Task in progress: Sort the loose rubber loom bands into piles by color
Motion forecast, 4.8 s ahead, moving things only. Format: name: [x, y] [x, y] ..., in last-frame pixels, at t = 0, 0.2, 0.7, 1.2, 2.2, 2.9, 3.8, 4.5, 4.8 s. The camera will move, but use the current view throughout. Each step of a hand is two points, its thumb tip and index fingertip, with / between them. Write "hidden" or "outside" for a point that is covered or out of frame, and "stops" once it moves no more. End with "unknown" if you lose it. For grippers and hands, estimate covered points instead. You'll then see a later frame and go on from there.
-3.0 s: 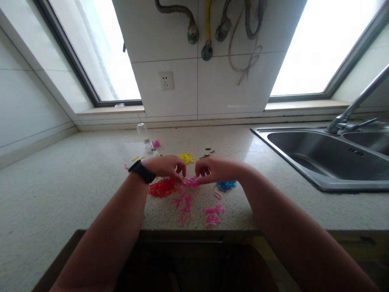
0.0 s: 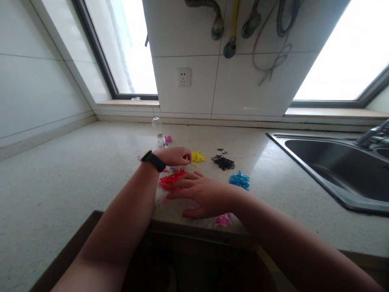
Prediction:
bunch of pink loom bands: hidden hidden [194, 199] [195, 195] [208, 193] [206, 203] [213, 195] [215, 196] [210, 195]
small bunch of pink loom bands: [224, 220] [224, 220] [224, 220] [224, 220] [224, 220] [224, 220] [225, 209] [219, 206] hidden
red loom band: hidden hidden hidden hidden [182, 191] [186, 179] hidden hidden hidden
left hand: [188, 163]/[190, 164] [189, 163]/[190, 163] [190, 163]/[190, 163] [190, 163]/[189, 163] [184, 186]/[189, 175] [180, 184]/[184, 175] [199, 190]/[198, 186] [204, 189]/[196, 178] [201, 178]/[190, 169]
right hand: [186, 216]/[170, 200] [180, 220]/[166, 207] [191, 203]/[184, 200] [190, 198]/[183, 201] [204, 201]/[199, 199] [200, 218]/[197, 211] [219, 207]/[212, 193] [221, 219]/[210, 194] [214, 215]/[208, 196]

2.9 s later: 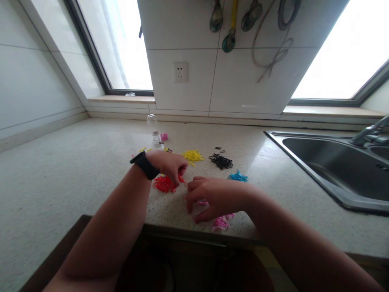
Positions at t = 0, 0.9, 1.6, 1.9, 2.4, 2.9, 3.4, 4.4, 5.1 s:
bunch of pink loom bands: [202, 204] [210, 196] [212, 198] [207, 196] [211, 192] stops
small bunch of pink loom bands: [222, 221] [223, 211] [218, 207] hidden hidden hidden hidden hidden hidden
yellow loom band: hidden hidden hidden hidden [166, 151] [166, 151] [166, 148] [208, 149] [211, 147]
left hand: [176, 185]/[180, 176] [196, 192]/[195, 187] [201, 189]/[193, 178] [198, 178]/[187, 169] [164, 143]/[159, 145] [165, 149]/[166, 149] [167, 148]/[165, 151] [206, 151]/[205, 153] [196, 148]/[194, 149]
right hand: [197, 222]/[193, 214] [217, 209]/[210, 194] [219, 222]/[207, 196] [211, 218]/[205, 197] [209, 168]/[215, 167] [212, 162]/[216, 162] [213, 161]/[217, 161] [208, 150]/[208, 152] [211, 148]/[211, 149]

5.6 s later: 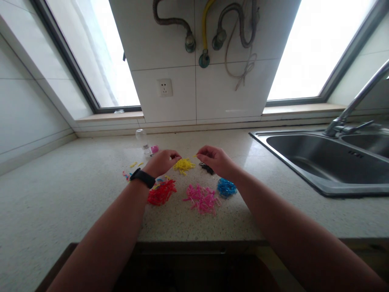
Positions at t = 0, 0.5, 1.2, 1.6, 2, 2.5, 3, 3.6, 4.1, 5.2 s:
black loom band: hidden [160, 163] [160, 163] [161, 162] [161, 162] [172, 158] [189, 159] [191, 156] [192, 159] hidden
left hand: [181, 158]/[181, 160] [164, 154]/[164, 156] [160, 164]/[159, 163] [159, 161]/[157, 163] [159, 162]/[157, 164] [170, 160]/[170, 160] [189, 163]/[187, 163] [191, 159]/[189, 160] [188, 158]/[186, 159] [162, 162]/[163, 161]
right hand: [197, 156]/[197, 158] [195, 157]/[195, 160] [192, 163]/[193, 163] [194, 163]/[194, 165] [197, 163]/[196, 165] [195, 163]/[195, 164] [189, 162]/[190, 162] [191, 158]/[192, 158] [194, 156]/[196, 155] [212, 161]/[209, 160]

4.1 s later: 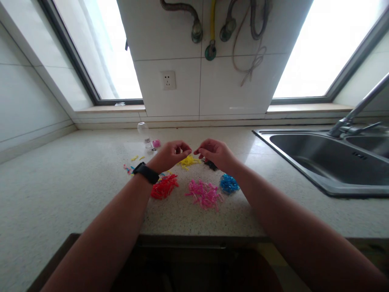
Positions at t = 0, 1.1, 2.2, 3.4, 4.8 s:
black loom band: hidden [164, 156] [163, 155] [176, 152] [195, 154]
left hand: [191, 153]/[190, 154] [164, 156]/[165, 155] [162, 157]/[163, 155] [175, 152]/[174, 154] [194, 155]/[192, 158]
right hand: [198, 151]/[200, 150] [215, 157]/[212, 156] [215, 152]/[208, 150] [213, 149]/[209, 149] [200, 153]/[197, 156]

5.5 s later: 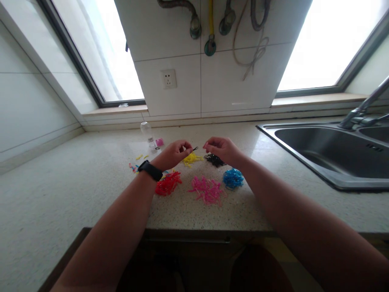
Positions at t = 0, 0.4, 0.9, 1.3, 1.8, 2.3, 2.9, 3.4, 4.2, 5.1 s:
black loom band: [195, 148] [187, 143] [193, 149] [198, 157] [198, 155] [198, 155] [217, 155] hidden hidden hidden
yellow loom band: hidden hidden hidden hidden hidden hidden hidden [138, 158] [141, 158] [204, 146]
left hand: [193, 150]/[191, 152] [184, 145]/[184, 146] [191, 151]/[190, 153] [196, 158]/[194, 160] [194, 155]/[194, 156] [186, 152]/[186, 153] [144, 139]/[146, 139] [133, 160]/[134, 157] [139, 156]/[140, 157] [203, 147]/[201, 149]
right hand: [204, 147]/[204, 150] [192, 163]/[193, 165] [203, 168]/[204, 170] [202, 159]/[200, 157] [203, 156]/[202, 157] [203, 156]/[202, 157] [218, 156]/[222, 158] [217, 148]/[221, 153] [214, 151]/[218, 155] [203, 150]/[203, 149]

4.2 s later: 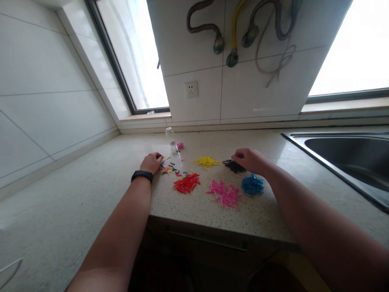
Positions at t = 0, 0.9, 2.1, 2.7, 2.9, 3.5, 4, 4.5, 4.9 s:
yellow loom band: [164, 159] [223, 152] [219, 157] [218, 159] [215, 160] hidden hidden hidden hidden
left hand: [163, 157]/[163, 159] [223, 153]/[220, 155] [218, 157]/[215, 161] [202, 147]/[204, 150] [198, 151]/[198, 154] [191, 172]/[194, 172] [190, 168]/[191, 169] [190, 169]/[191, 170] [192, 173]/[193, 173]
right hand: [232, 157]/[236, 162] [222, 156]/[222, 154] [220, 157]/[220, 158] [219, 157]/[219, 158] [217, 160]/[217, 160] [220, 157]/[220, 159] [221, 158]/[221, 160] [220, 159]/[220, 162] [219, 161]/[219, 163]

